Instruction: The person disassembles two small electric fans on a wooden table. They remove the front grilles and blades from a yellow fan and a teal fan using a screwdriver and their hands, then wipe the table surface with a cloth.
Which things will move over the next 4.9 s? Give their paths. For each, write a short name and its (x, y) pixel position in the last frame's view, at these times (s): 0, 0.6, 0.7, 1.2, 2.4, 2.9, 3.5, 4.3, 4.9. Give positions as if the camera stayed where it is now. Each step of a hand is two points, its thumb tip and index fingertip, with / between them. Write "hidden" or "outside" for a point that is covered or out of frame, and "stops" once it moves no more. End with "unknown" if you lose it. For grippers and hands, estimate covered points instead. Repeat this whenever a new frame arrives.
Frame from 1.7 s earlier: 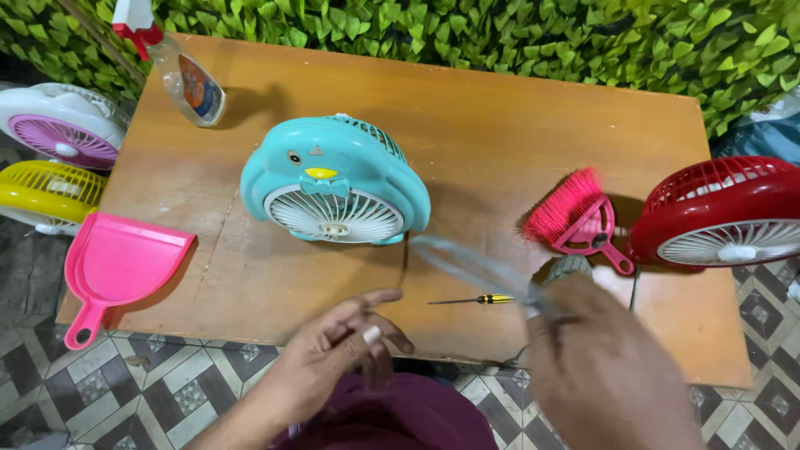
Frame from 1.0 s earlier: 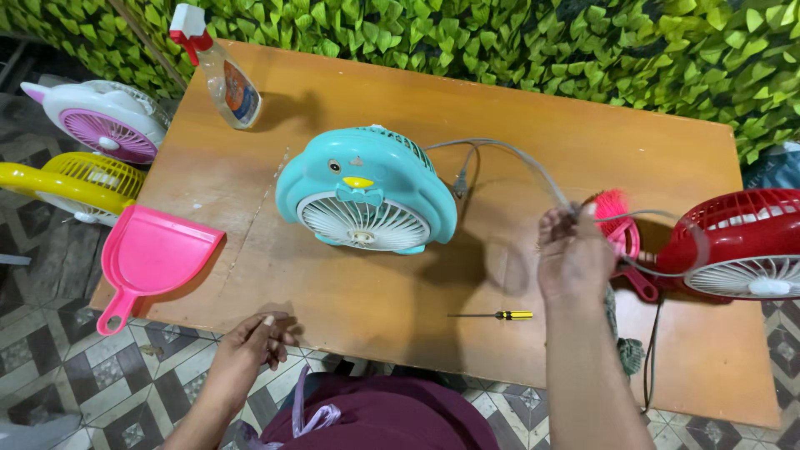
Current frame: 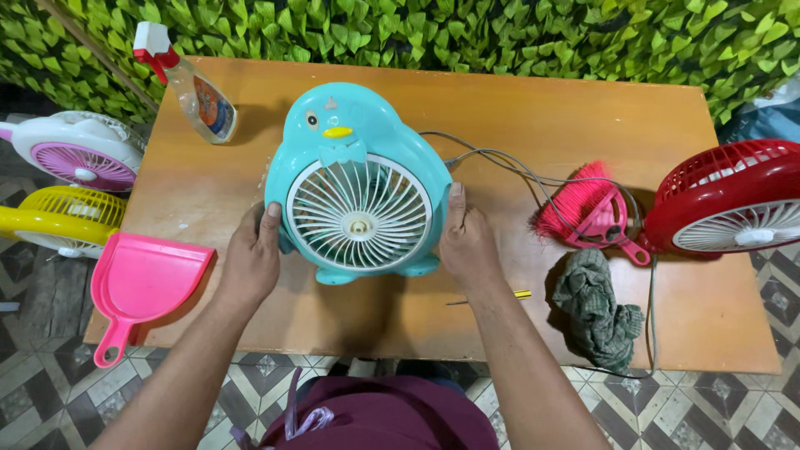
teal penguin fan: (358, 194) (376, 223) (382, 219) stops
yellow and black screwdriver: (516, 295) (516, 295) (514, 293) (507, 285) (592, 247) (603, 146) (500, 118) (462, 117) hidden
round white fan grille: (359, 217) (377, 221) (384, 216) stops
small cream plastic cap: (359, 228) (377, 217) (389, 213) (389, 213) (389, 213) (389, 213) (389, 213) hidden hidden
left hand: (275, 208)/(281, 209) (283, 214)/(305, 238) (271, 236)/(300, 260) (296, 292)/(300, 284) (316, 259)/(299, 235) (419, 233)/(393, 186) (416, 235)/(391, 185) (407, 243)/(388, 187) (402, 250)/(389, 194)
right hand: (457, 188)/(435, 216) (472, 211)/(465, 235) (488, 238)/(492, 246) (503, 299)/(513, 278) (550, 260)/(555, 253) (520, 177)/(509, 191) (430, 168)/(441, 153) (416, 178)/(417, 171) (432, 215)/(428, 183)

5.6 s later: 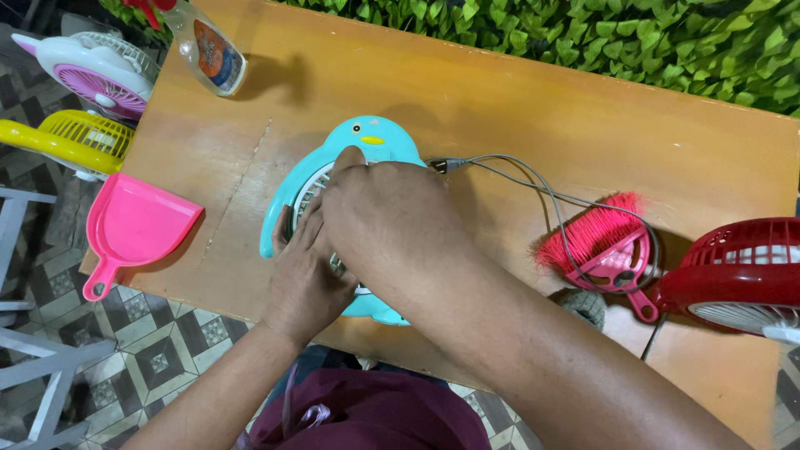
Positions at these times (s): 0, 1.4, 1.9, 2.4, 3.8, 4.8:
yellow and black screwdriver: hidden hidden hidden hidden (557, 302) (445, 230)
left hand: (362, 266)/(353, 208) (367, 273)/(356, 213) (359, 253)/(354, 217) (350, 244)/(357, 220) (145, 233)/(115, 219) (358, 239)/(365, 204)
right hand: (367, 247)/(365, 218) (351, 231)/(347, 184) (356, 231)/(345, 181) (364, 215)/(363, 170) (555, 290)/(556, 292) (428, 218)/(432, 224)

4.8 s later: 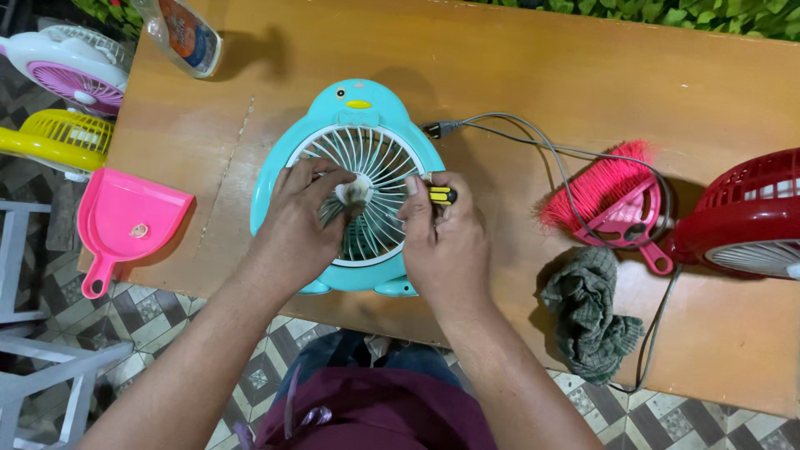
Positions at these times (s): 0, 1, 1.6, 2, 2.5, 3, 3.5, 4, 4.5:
yellow and black screwdriver: (435, 194) (519, 220) (513, 268) (518, 268) (412, 216) (510, 211) (483, 279) (485, 275) (483, 156)
round white fan grille: (355, 193) (355, 193) (355, 193) (355, 193) (350, 190) (274, 170) (212, 138) (236, 145) (234, 142)
small white plastic ring: (355, 189) (176, 195) (135, 234) (138, 232) stops
left hand: (348, 214)/(350, 177) (175, 195)/(176, 191) (136, 232)/(125, 235) (159, 219)/(134, 206) (323, 239)/(300, 193) (228, 212)/(205, 174) (199, 173)/(166, 165) (233, 181)/(206, 173) (351, 207)/(351, 179)
right hand: (416, 182)/(421, 190) (538, 208)/(521, 219) (521, 253)/(506, 268) (526, 253)/(521, 277) (404, 235)/(419, 197) (485, 217)/(504, 200) (477, 290)/(489, 270) (482, 275)/(495, 269) (480, 145)/(475, 154)

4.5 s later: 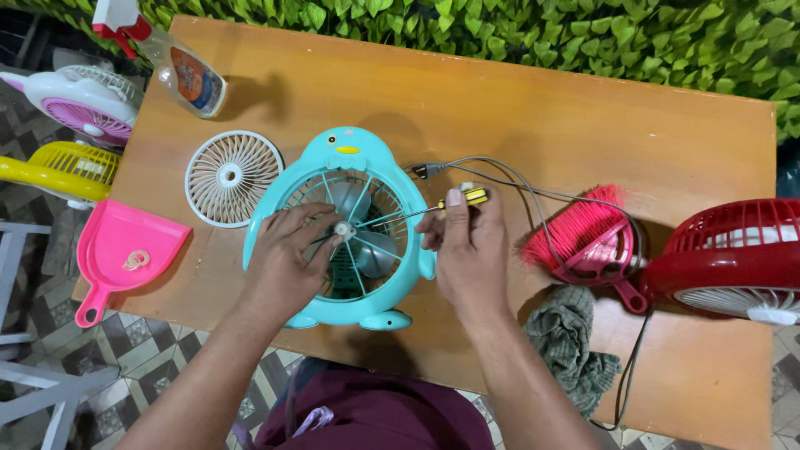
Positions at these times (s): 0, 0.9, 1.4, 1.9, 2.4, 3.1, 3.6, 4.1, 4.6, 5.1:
yellow and black screwdriver: (459, 200) (431, 199) (368, 206) hidden hidden hidden hidden hidden (426, 198) (508, 292)
left hand: (336, 241)/(337, 215) (337, 241)/(339, 216) (335, 246)/(342, 220) (341, 261)/(336, 227) (337, 255)/(345, 228) (356, 248)/(330, 206) (346, 261)/(349, 226) (345, 258)/(352, 222) (344, 240)/(347, 227) (299, 215)/(292, 209)
right hand: (456, 191)/(453, 198) (424, 191)/(417, 205) (359, 218)/(375, 206) (325, 247)/(322, 215) (329, 250)/(328, 190) (314, 250)/(316, 209) (315, 232)/(326, 197) (325, 228)/(333, 182) (404, 190)/(416, 179) (518, 281)/(515, 282)

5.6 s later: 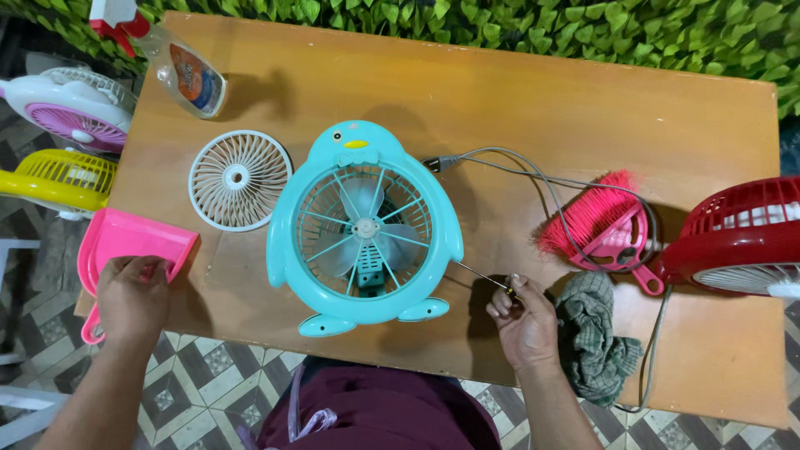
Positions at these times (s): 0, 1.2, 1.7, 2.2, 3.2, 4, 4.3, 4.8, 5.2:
teal penguin fan: (365, 228) (311, 253) (317, 245) (315, 244) (327, 244) (331, 240) (335, 240) stops
yellow and black screwdriver: (510, 291) (376, 234) (349, 226) hidden hidden hidden hidden hidden hidden
left hand: (161, 263)/(155, 262) (308, 254)/(321, 232) (310, 257)/(322, 229) (261, 220)/(256, 181) (309, 249)/(312, 231) (305, 244)/(306, 233) (305, 244)/(302, 235) (311, 249)/(306, 233) (305, 246)/(308, 232)
right hand: (520, 279)/(514, 283) (354, 228)/(371, 228) (324, 223)/(344, 219) (289, 214)/(333, 222) (305, 249)/(309, 197) (289, 228)/(293, 187) (277, 221)/(297, 172) (277, 229)/(293, 170) (292, 236)/(295, 162)

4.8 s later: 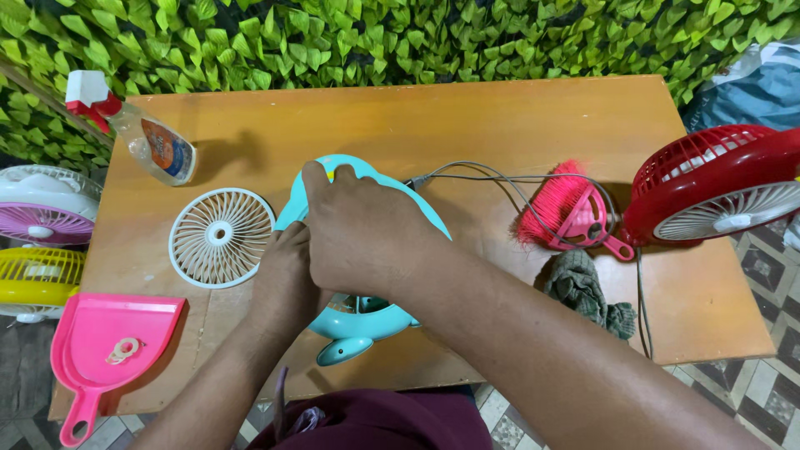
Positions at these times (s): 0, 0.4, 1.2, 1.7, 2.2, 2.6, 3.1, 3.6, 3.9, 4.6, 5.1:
teal penguin fan: (360, 254) (358, 255) (360, 256) (360, 256) (360, 256) (360, 256) (355, 212) (346, 217) (347, 240) (358, 224) (359, 222)
yellow and black screwdriver: hidden hidden (519, 232) (532, 283) (520, 283) (459, 250) (457, 195) (368, 279) (370, 327) (394, 313) (467, 282)
small translucent hub piece: hidden hidden (362, 232) (106, 315) stops
left hand: (337, 269)/(330, 254) (332, 267)/(333, 253) (343, 246)/(340, 238) (98, 333)/(89, 339) (106, 339)/(85, 350) (246, 299)/(256, 286) (284, 232)/(298, 234) (251, 187)/(295, 188) (252, 205)/(287, 204) (283, 232)/(276, 212) (276, 319)/(261, 287)
right hand: (320, 242)/(327, 187) (339, 242)/(329, 180) (523, 227)/(518, 219) (538, 278)/(530, 277) (513, 276)/(508, 276) (453, 225)/(445, 239) (422, 205)/(433, 203) (384, 285)/(389, 246) (383, 330)/(380, 297) (398, 308)/(400, 289) (463, 294)/(468, 272)

